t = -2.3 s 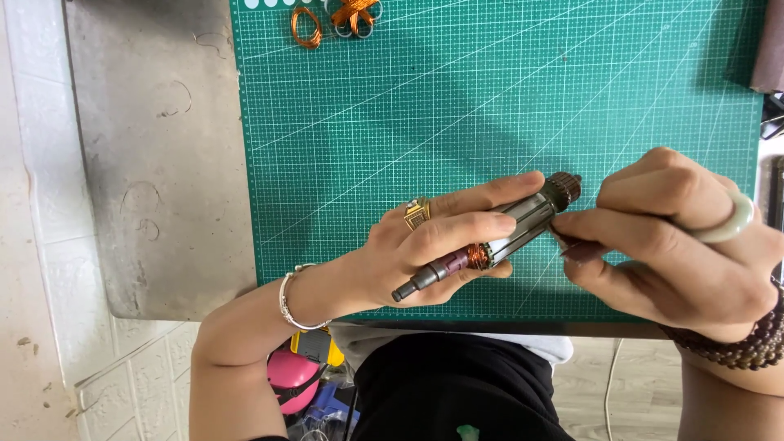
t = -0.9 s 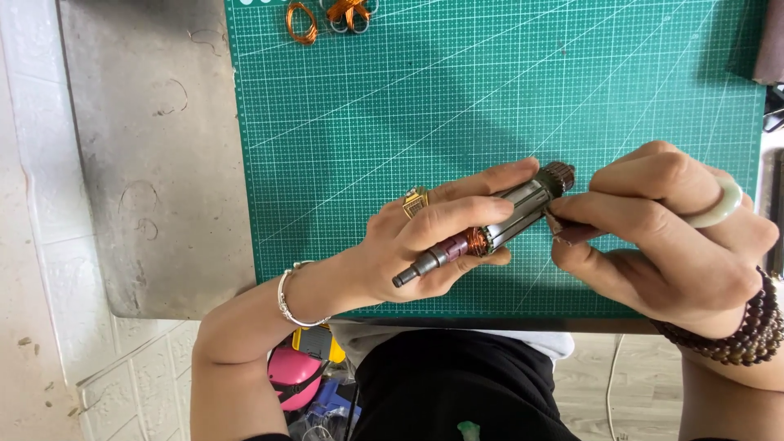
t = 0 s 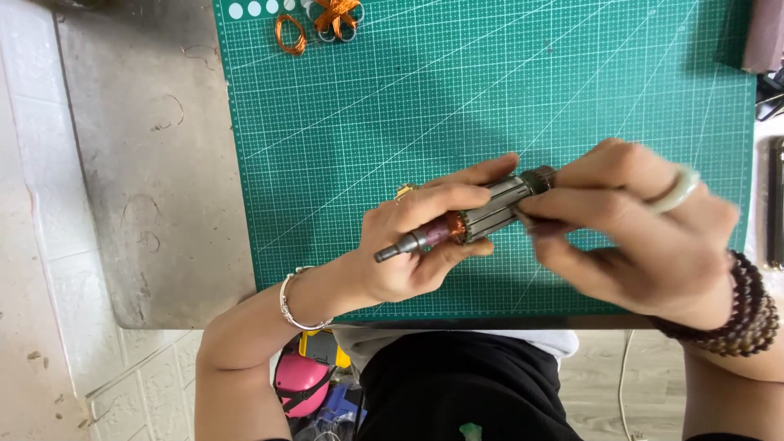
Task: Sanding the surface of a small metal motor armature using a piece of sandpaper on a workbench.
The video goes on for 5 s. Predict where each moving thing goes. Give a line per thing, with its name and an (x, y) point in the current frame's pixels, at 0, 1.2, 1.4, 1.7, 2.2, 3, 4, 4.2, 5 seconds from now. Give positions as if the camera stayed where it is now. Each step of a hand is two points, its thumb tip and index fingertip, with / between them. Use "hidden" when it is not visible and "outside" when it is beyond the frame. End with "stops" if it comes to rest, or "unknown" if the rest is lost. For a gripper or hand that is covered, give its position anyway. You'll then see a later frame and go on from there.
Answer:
metal motor armature: (486, 212) (489, 228) (491, 226) (494, 228) (482, 202) (485, 177) (465, 180) (460, 187) (446, 193)
folded brown sandpaper: (541, 225) (549, 250) (548, 243) (563, 232) (588, 158) hidden (495, 178) (477, 189) (450, 208)
left hand: (487, 250)/(484, 199) (473, 260)/(478, 235) (473, 265)/(481, 233) (474, 263)/(481, 245) (478, 213)/(494, 221) (464, 219)/(470, 218) (440, 193)/(445, 166) (437, 197)/(443, 170) (430, 197)/(440, 179)
right hand: (535, 212)/(539, 201) (545, 224)/(543, 220) (548, 218)/(541, 216) (545, 225)/(547, 202) (582, 147)/(583, 150) (284, 301)/(278, 301) (510, 183)/(503, 146) (493, 196)/(484, 175) (492, 206)/(460, 190)

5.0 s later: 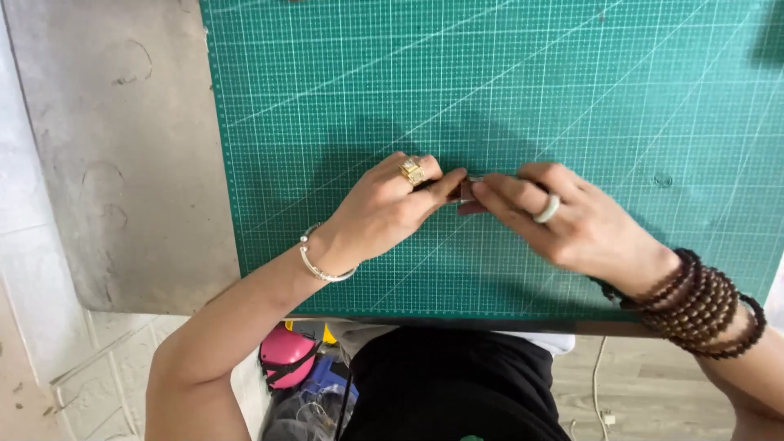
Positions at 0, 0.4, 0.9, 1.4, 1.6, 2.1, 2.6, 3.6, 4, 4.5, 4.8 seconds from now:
metal motor armature: (470, 186) (476, 186) (486, 189) (473, 185) (493, 190) (497, 205) stops
folded brown sandpaper: (472, 202) (476, 204) (501, 202) (471, 201) (526, 194) (579, 181) (569, 173) (567, 185) (561, 169) (539, 179) (556, 185)
left hand: (448, 187)/(463, 169) (447, 187)/(460, 170) (455, 184)/(450, 179) (434, 181)/(462, 170) (430, 176)/(466, 174) (462, 208)/(469, 190) (490, 202)/(497, 162) (554, 193)/(566, 144) (556, 176)/(558, 161) (526, 195)/(530, 187) (482, 230)/(482, 167)
right hand: (518, 203)/(488, 183) (521, 207)/(492, 184) (533, 202)/(510, 185) (509, 202)/(484, 183) (555, 203)/(537, 175) (582, 204)/(590, 193) (590, 198)/(579, 186) (587, 180)/(587, 140) (575, 194)/(567, 148) (533, 202)/(537, 183) (553, 193)/(548, 181)

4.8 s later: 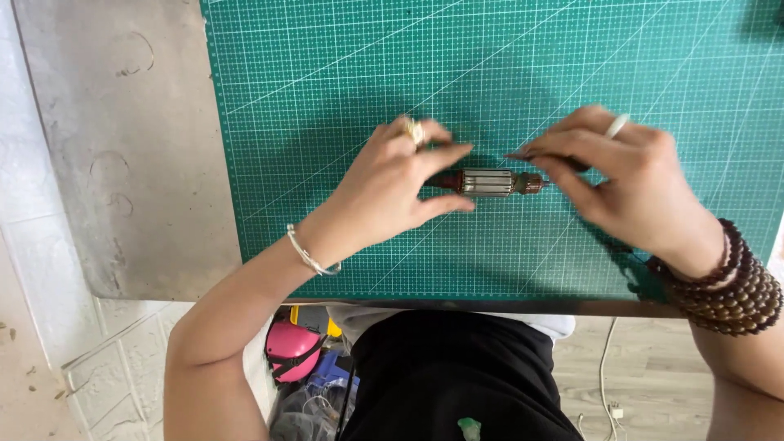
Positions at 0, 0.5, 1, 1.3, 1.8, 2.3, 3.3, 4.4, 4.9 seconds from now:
metal motor armature: (485, 183) (485, 186) (482, 185) (487, 185) (491, 189) (485, 195) (485, 200) (473, 198) (485, 207)
folded brown sandpaper: (539, 158) (506, 194) (494, 198) (508, 197) (530, 198) (512, 201) (511, 206) (470, 212) (521, 211)
left hand: (470, 207)/(470, 145) (468, 202)/(473, 165) (467, 202)/(474, 167) (468, 202)/(474, 167) (465, 198)/(474, 171) (471, 209)/(472, 180) (468, 213)/(469, 186) (468, 215)/(466, 189) (470, 221)/(477, 186)
right hand: (537, 166)/(531, 154) (515, 202)/(509, 183) (506, 198)/(497, 182) (523, 200)/(514, 184) (527, 207)/(528, 190) (510, 204)/(517, 191) (514, 212)/(516, 198) (485, 210)/(478, 201) (522, 213)/(522, 199)

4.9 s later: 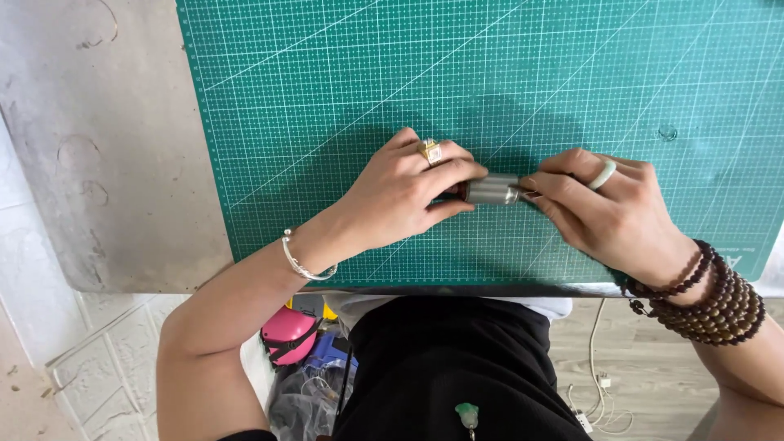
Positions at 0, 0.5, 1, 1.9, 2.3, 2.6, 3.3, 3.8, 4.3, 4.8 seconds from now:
metal motor armature: (490, 190) (488, 180) (480, 177) (486, 185) (483, 184) (493, 175) (487, 176) (483, 171) (491, 176) (490, 180)
folded brown sandpaper: (528, 194) (517, 195) (473, 203) (508, 197) (493, 199) (541, 191) (515, 189) (484, 196) (524, 190) (516, 194)
left hand: (473, 204)/(481, 168) (470, 201)/(476, 155) (471, 198)/(474, 165) (467, 202)/(471, 171) (466, 201)/(468, 171) (466, 183)/(472, 168) (464, 190)/(473, 168) (462, 190)/(472, 156) (465, 200)/(477, 164) (470, 202)/(477, 167)
right hand: (529, 196)/(530, 181) (520, 190)/(519, 181) (491, 202)/(480, 188) (516, 198)/(510, 185) (507, 199)/(498, 184) (545, 197)/(542, 176) (525, 180)/(519, 173) (501, 193)/(491, 183) (531, 195)/(527, 174) (527, 195)/(521, 180)

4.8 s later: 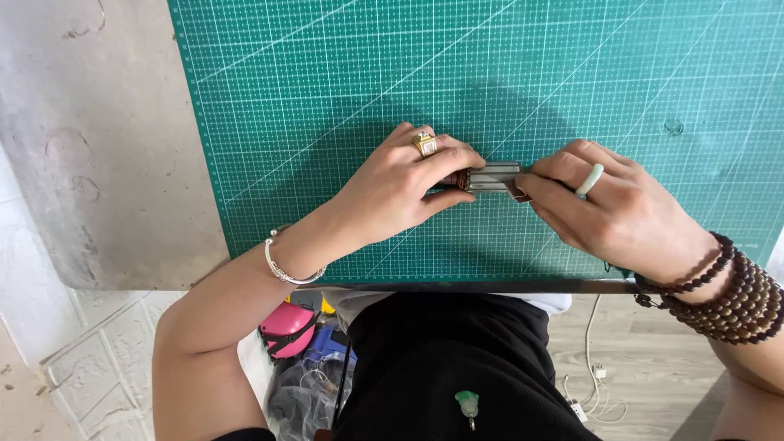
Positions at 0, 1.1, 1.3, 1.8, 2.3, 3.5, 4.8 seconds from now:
right hand: (529, 192)/(524, 177) (530, 192)/(520, 180) (530, 200)/(526, 183) (527, 193)/(520, 180) (522, 171)/(512, 168) (526, 180)/(516, 170) (542, 195)/(535, 174)

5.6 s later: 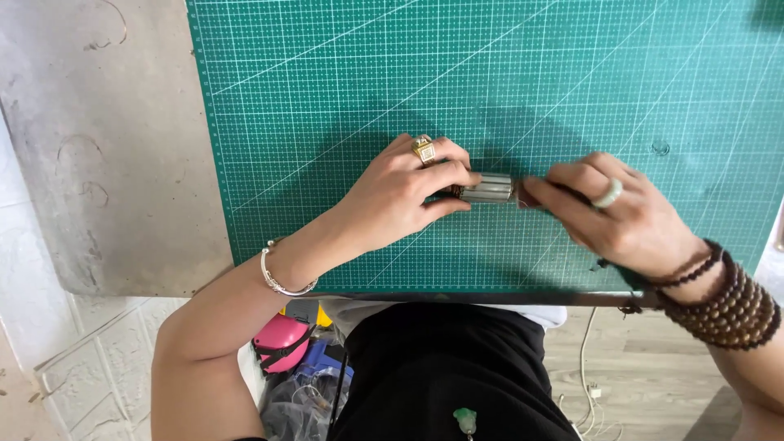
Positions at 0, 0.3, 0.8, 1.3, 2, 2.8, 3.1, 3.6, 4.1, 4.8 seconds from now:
metal motor armature: (486, 187) (485, 187) (473, 189) (481, 193) (471, 187) (473, 189) (479, 166) (473, 162) (488, 151) (488, 151)
folded brown sandpaper: (526, 196) (514, 197) (482, 199) (517, 206) (472, 213) (482, 206) (488, 195) (479, 189) (587, 119) (594, 108)
left hand: (466, 208)/(469, 182) (466, 208)/(472, 176) (466, 207)/(469, 177) (465, 209)/(467, 179) (461, 209)/(470, 175) (469, 203)/(471, 171) (465, 182)/(467, 151) (463, 185)/(466, 151) (458, 200)/(467, 134) (469, 175)/(461, 110)
right hand: (535, 202)/(529, 182) (527, 204)/(522, 185) (486, 201)/(486, 192) (518, 207)/(520, 193) (486, 205)/(472, 197) (497, 199)/(477, 192) (487, 188)/(483, 175) (489, 177)/(473, 173) (554, 116)/(569, 109) (576, 107)/(588, 94)

